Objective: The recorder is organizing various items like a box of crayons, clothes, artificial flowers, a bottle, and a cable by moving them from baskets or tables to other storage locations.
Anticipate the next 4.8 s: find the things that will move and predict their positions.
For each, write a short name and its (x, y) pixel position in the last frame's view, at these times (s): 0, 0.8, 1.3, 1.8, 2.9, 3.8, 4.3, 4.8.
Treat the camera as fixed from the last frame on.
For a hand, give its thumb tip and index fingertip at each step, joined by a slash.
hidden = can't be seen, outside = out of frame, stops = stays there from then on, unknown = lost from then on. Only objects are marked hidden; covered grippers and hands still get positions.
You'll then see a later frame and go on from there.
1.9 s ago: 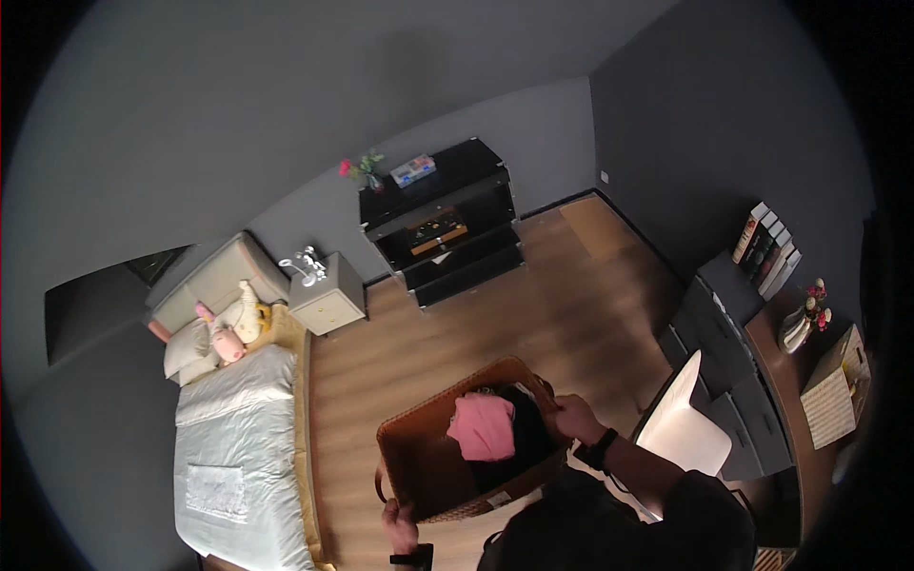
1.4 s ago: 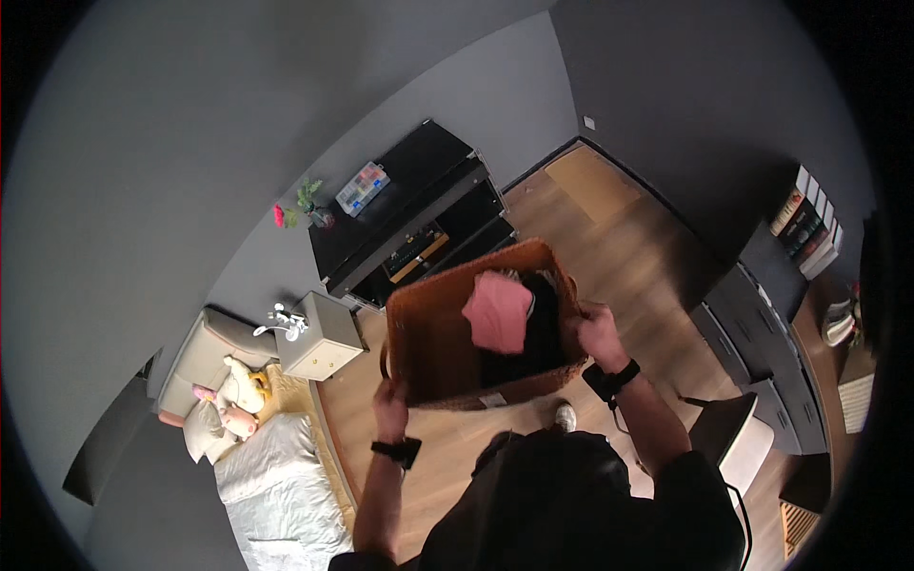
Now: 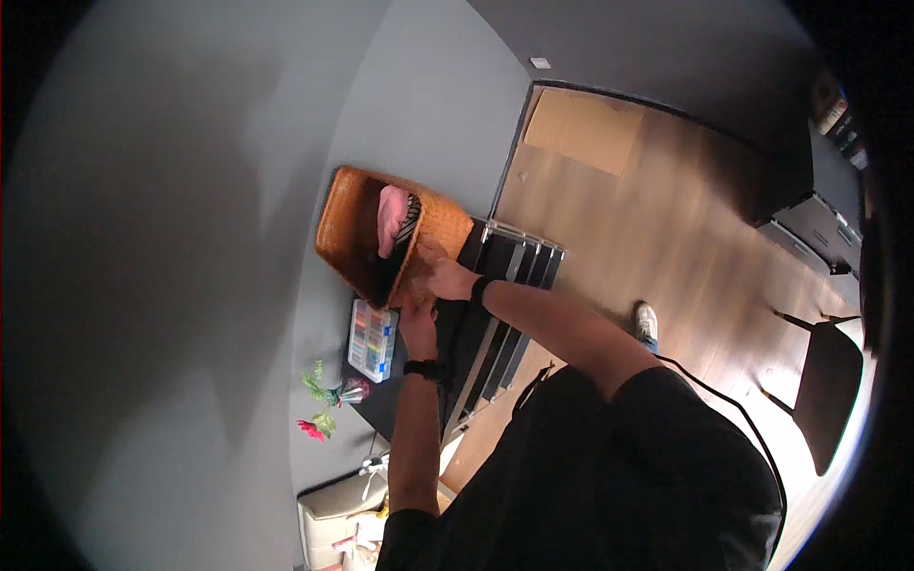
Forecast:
left hand: (425, 293)/(419, 285) (422, 381)/(414, 379) (401, 367)/(376, 353) (452, 417)/(447, 412) outside outside outside (467, 551)/(476, 552)
right hand: (416, 277)/(417, 235) (650, 315)/(653, 312) (694, 421)/(691, 424) (711, 407)/(710, 408) (560, 537)/(556, 538) (583, 554)/(578, 554) (555, 557)/(552, 556) (538, 570)/(534, 566)

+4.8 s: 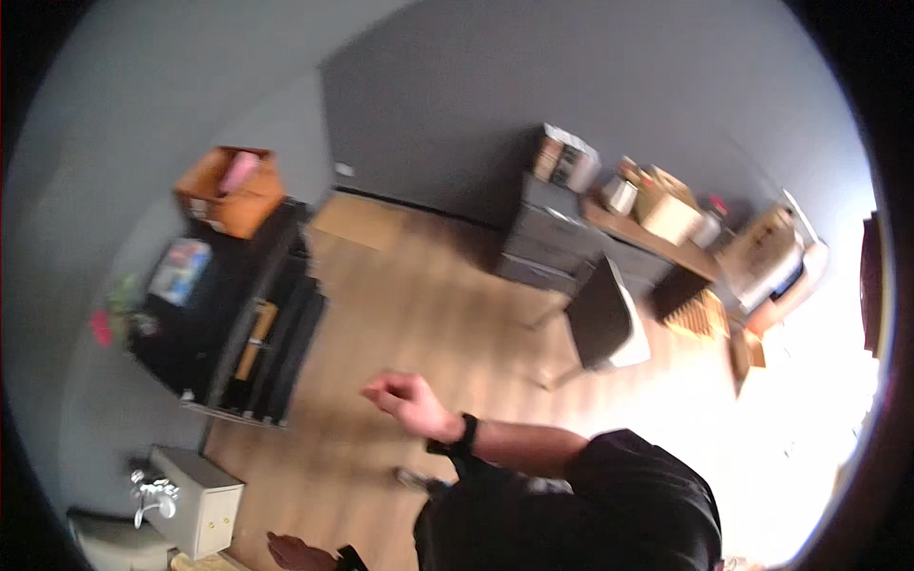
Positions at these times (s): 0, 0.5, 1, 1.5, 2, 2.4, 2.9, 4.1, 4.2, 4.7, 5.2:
left hand: (283, 541)/(296, 544) (441, 435)/(451, 456) (678, 391)/(669, 408) (736, 338)/(728, 346) (756, 309)/(752, 310) (744, 274)/(743, 278) (729, 244)/(728, 246) (704, 233)/(699, 216) stops
right hand: (390, 394)/(384, 395) (596, 389)/(586, 391) (731, 418)/(728, 419) (767, 396)/(764, 396) (775, 355)/(773, 354) (770, 307)/(768, 308) (749, 253)/(747, 252) (714, 226)/(713, 224) stops

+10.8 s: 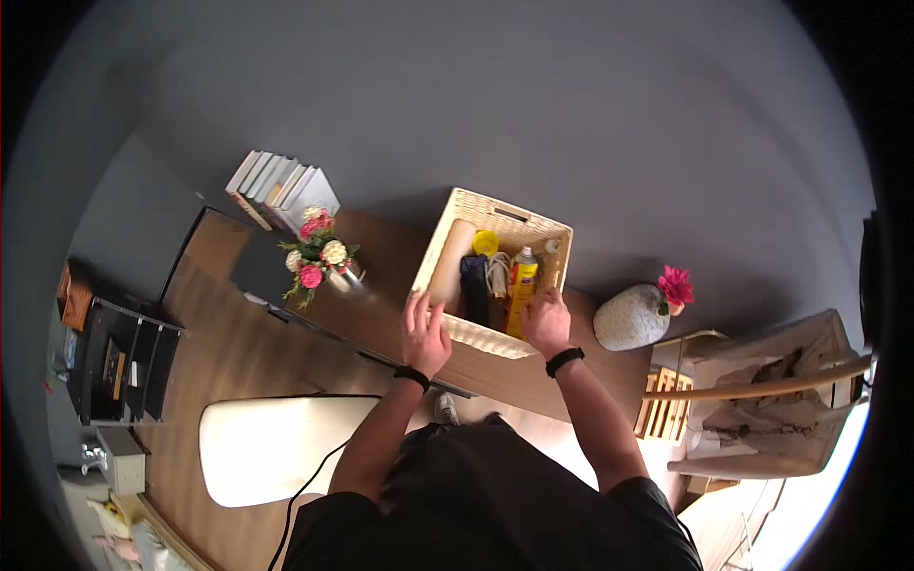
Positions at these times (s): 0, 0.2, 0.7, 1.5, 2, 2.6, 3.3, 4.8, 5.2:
left hand: (444, 328)/(444, 304) (442, 327)/(444, 304) (440, 325)/(442, 303) (441, 328)/(440, 302) (441, 328)/(442, 303) (440, 327)/(439, 302) (439, 328)/(440, 302) (375, 525)/(376, 528) (424, 568)/(426, 570)

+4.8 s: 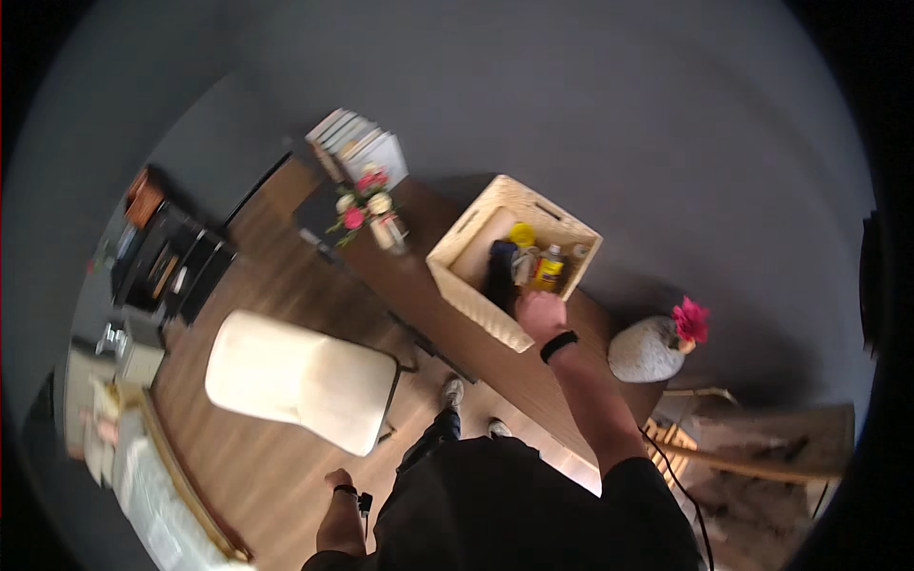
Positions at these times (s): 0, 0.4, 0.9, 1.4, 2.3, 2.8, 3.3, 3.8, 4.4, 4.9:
left hand: (342, 469)/(342, 472) (368, 527)/(369, 530) (360, 479)/(363, 480) (395, 532)/(398, 536) (385, 518)/(390, 518) (392, 530)/(397, 531) (386, 518)/(392, 518) (388, 523)/(392, 523) (387, 540)/(391, 538) (399, 547)/(405, 548)
right hand: (520, 299)/(529, 303) (516, 290)/(525, 293) (528, 285)/(537, 287) (518, 284)/(525, 282) (524, 280)/(529, 278) (519, 274)/(527, 268) (523, 273)/(530, 269) (524, 272)/(531, 271) (498, 264)/(506, 255) (521, 269)/(532, 256)

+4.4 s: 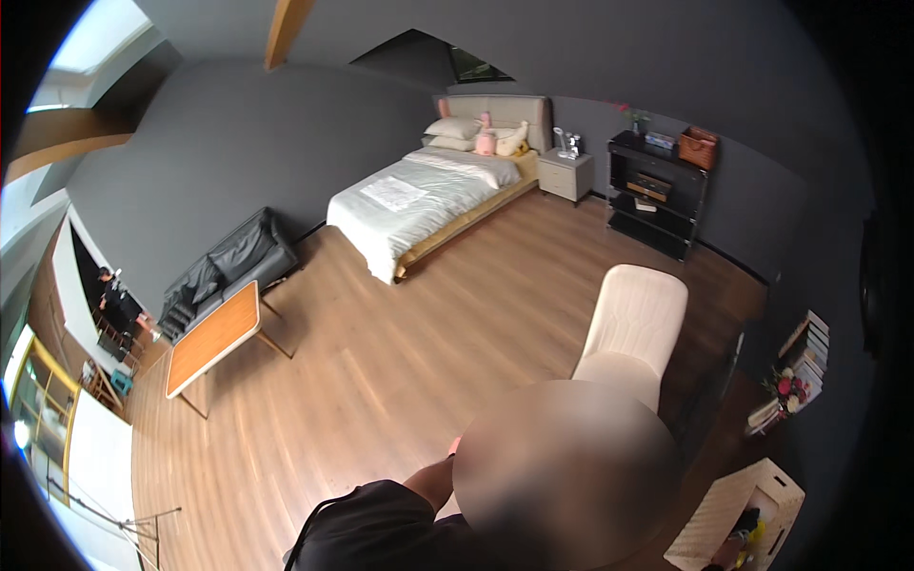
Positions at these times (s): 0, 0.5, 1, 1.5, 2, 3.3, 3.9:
left hand: (480, 439)/(475, 442) (464, 447)/(458, 452) (508, 440)/(500, 444) (484, 443)/(477, 447) (486, 445)/(482, 450) (486, 447)/(483, 453) (487, 425)/(485, 430)
right hand: (730, 518)/(732, 524) (725, 539)/(731, 546) (723, 540)/(723, 545) (720, 538)/(720, 543) (720, 538)/(719, 545) (727, 538)/(725, 546) (746, 533)/(744, 536)

